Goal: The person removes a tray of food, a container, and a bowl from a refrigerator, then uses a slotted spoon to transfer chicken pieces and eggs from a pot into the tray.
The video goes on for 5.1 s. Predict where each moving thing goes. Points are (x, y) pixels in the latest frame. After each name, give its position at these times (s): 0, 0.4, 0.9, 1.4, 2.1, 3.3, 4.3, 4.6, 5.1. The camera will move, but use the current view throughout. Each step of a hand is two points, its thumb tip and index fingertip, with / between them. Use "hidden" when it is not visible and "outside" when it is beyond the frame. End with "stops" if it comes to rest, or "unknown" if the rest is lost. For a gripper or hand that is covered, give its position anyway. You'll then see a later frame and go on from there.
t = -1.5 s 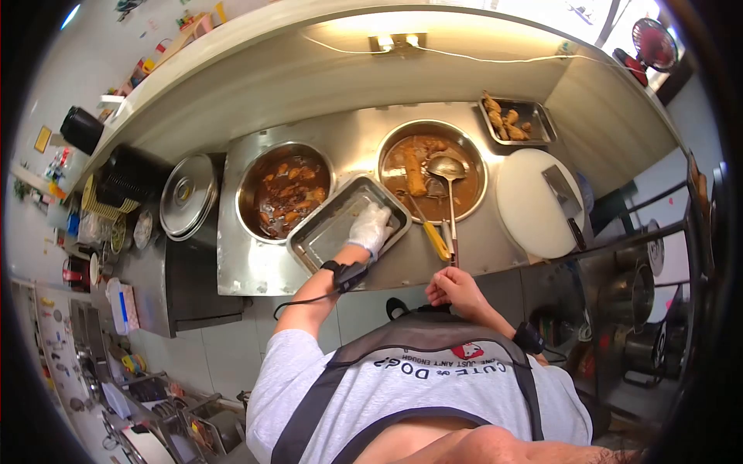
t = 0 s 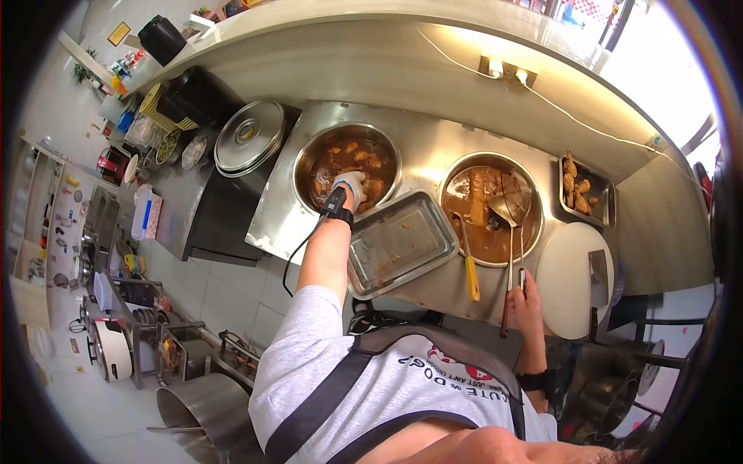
slotted metal spoon: (519, 220) (479, 215) (350, 171) (346, 183) (342, 191) (333, 187) (326, 209) (332, 201) (329, 201)
braised chicken drumstick: hidden hidden hidden hidden hidden (333, 168) (380, 198) (416, 224) (413, 212)
left hand: (362, 188)/(361, 182) (332, 158)/(335, 146) (289, 138)/(305, 135) (285, 146)/(298, 142) (278, 146)/(290, 142) (286, 142)/(297, 141) (363, 178)/(368, 178) (406, 213)/(408, 210) (319, 174)/(327, 168)
right hand: (518, 289)/(521, 270) (475, 248)/(485, 233) (358, 208)/(365, 206) (340, 208)/(342, 213) (339, 208)/(343, 215) (330, 219)/(326, 222) (325, 240)/(321, 248) stops

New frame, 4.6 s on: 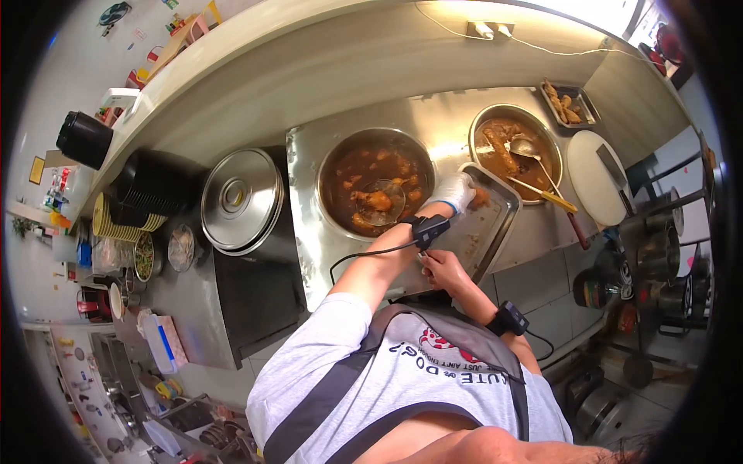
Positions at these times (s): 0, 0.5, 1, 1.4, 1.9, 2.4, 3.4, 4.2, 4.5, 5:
slotted metal spoon: (396, 217) (397, 217) (390, 226) (390, 213) (392, 202) (372, 212) (371, 209) (395, 211) (402, 214) (409, 218)
braised chicken drumstick: (375, 201) (378, 198) (387, 197) (485, 225) (481, 221) stops
left hand: (474, 191)/(471, 188) (359, 198)/(362, 187) (374, 181)/(377, 178) (474, 206)/(476, 205) (353, 154)/(357, 148) (307, 177)/(314, 172) (323, 176)/(324, 171) (374, 201)/(373, 172) (374, 195)/(377, 170) (378, 187)/(381, 172)
right hand: (423, 258)/(418, 263) (425, 254)/(423, 263) (417, 257)/(417, 265) (414, 259)/(411, 246) (421, 236)/(418, 217) (400, 222)/(399, 219) (406, 227)/(404, 235) (429, 248)/(427, 257) (434, 255)/(431, 265) (439, 261)/(435, 269)

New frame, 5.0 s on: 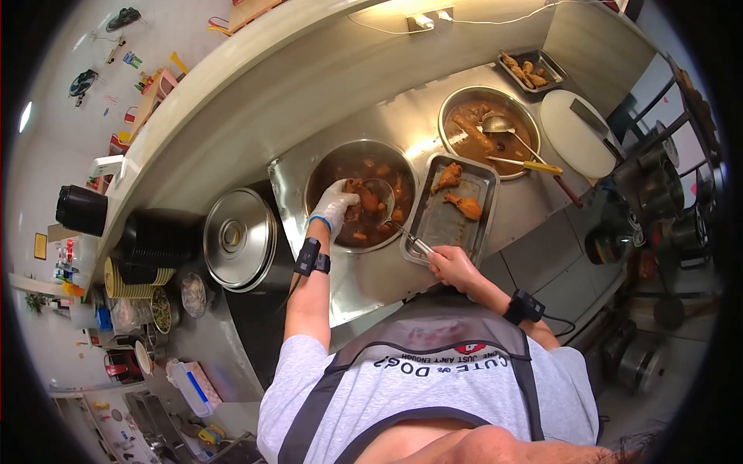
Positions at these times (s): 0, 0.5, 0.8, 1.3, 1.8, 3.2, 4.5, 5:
slotted metal spoon: (391, 220) (389, 220) (388, 219) (395, 226) (383, 225) (383, 175) (360, 200) (370, 215)
braised chicken drumstick: (352, 195) (445, 197) (440, 211) stops
braised chicken drumstick: (369, 201) (368, 210) (372, 206) (372, 208) (363, 208) (455, 217) stops
left hand: (357, 199)/(358, 183) (450, 202)/(449, 183) (426, 193)/(421, 176) (356, 217)/(355, 208) (348, 218)/(346, 210) (327, 173)/(331, 166) (277, 219)/(285, 212) (292, 196)/(298, 191)
right hand: (430, 255)/(428, 264) (430, 260)/(429, 269) (437, 260)/(433, 266) (431, 257)/(426, 264) (419, 257)/(415, 264) (415, 223)/(410, 198) (380, 231)/(374, 233) (396, 255)/(390, 255)

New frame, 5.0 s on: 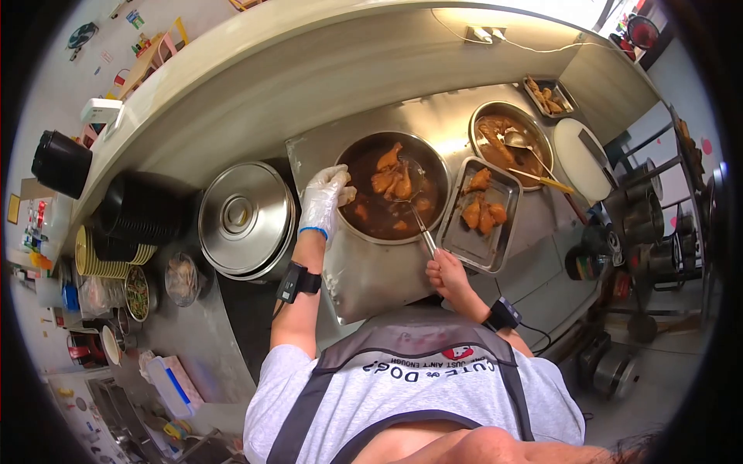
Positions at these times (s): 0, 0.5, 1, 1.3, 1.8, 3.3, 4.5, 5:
slotted metal spoon: (412, 206) (411, 223) (449, 223) (506, 245) (509, 242) (397, 194) (404, 198) (419, 222)
scoop of braised chicken pieces: (391, 175) (386, 197) (422, 190) (479, 212) (471, 224) (466, 230) stops
scoop of braised chicken pieces: hidden hidden hidden hidden hidden hidden (383, 166) (390, 188)
left hand: (343, 175)/(345, 170) (351, 161)/(354, 157) (347, 161)/(350, 157) (362, 163)/(363, 158) (376, 167)/(377, 163) (309, 185)/(318, 179) (316, 181)/(324, 174) (320, 188)/(329, 180)
right hand: (436, 250)/(428, 249) (445, 268)/(436, 269) (489, 280)/(475, 278) (533, 301)/(523, 296) (529, 305)/(532, 291) (413, 212)/(409, 218) (435, 246)/(423, 245) (447, 258)/(436, 258)

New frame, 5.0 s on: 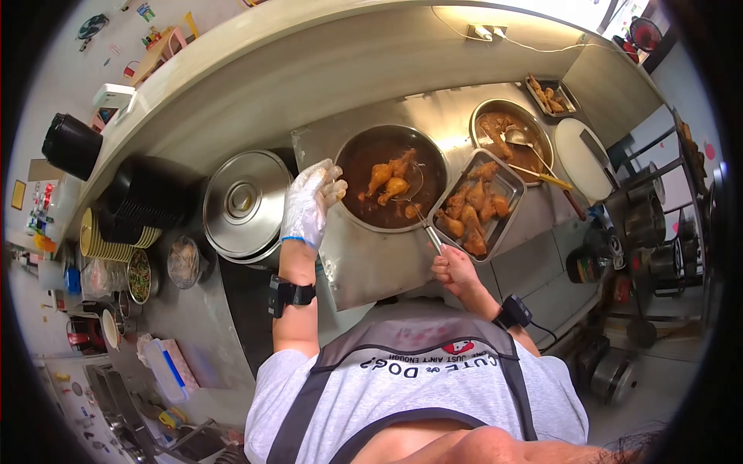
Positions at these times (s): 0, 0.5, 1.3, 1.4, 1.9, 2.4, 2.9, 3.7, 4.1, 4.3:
slotted metal spoon: (416, 209) (472, 198) (529, 216) (525, 212) (534, 205) (455, 177) (409, 170) (380, 189) (380, 186) (376, 193)
scoop of braised chicken pieces: (390, 177) (438, 162) (494, 201) (492, 200) (489, 195) stops
left hand: (320, 170)/(329, 164) (354, 174)/(360, 168) (421, 189)/(423, 184) (416, 189)/(419, 184) (402, 188)/(405, 182) (369, 175)/(375, 169) (324, 183)/(332, 176) (305, 184)/(317, 178) (310, 183)/(320, 177) (320, 164)/(322, 160)
right hand: (442, 245)/(431, 245) (509, 260)/(497, 256) (538, 270)/(538, 262) (532, 269)/(536, 256) (535, 258)/(537, 248) (479, 213)/(479, 215) (415, 193)/(417, 204) (397, 213)/(393, 217) (403, 217)/(396, 219) (401, 221)/(394, 223)

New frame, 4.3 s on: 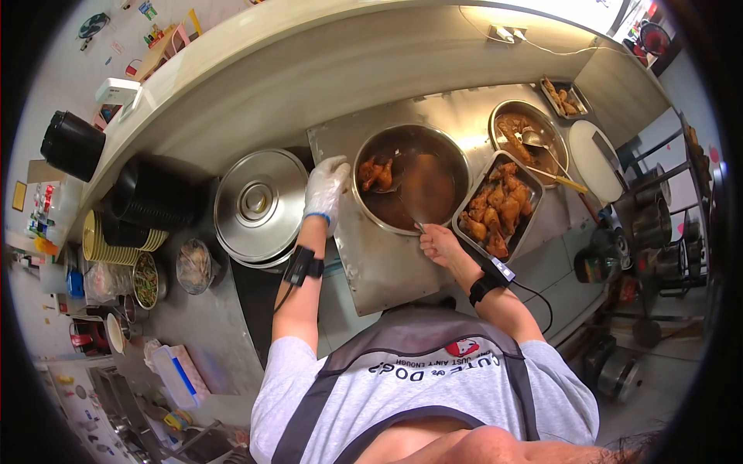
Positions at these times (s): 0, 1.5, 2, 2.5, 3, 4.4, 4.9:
slotted metal spoon: (399, 195) (506, 218) (537, 224) (541, 217) (524, 200) (409, 182) (407, 180)
scoop of braised chicken pieces: (375, 174) (459, 184) (497, 196) stops
left hand: (346, 166)/(347, 161) (470, 175)/(464, 178) (497, 206)/(490, 206) (497, 200)/(496, 192) (467, 175)/(466, 166) (358, 165)/(360, 161) (368, 162)/(368, 158)
right hand: (425, 224)/(418, 226) (539, 270)/(528, 268) (552, 279)/(552, 268) (540, 276)/(550, 262) (546, 260)/(536, 254) (426, 209)/(426, 213) (431, 215)/(431, 219)

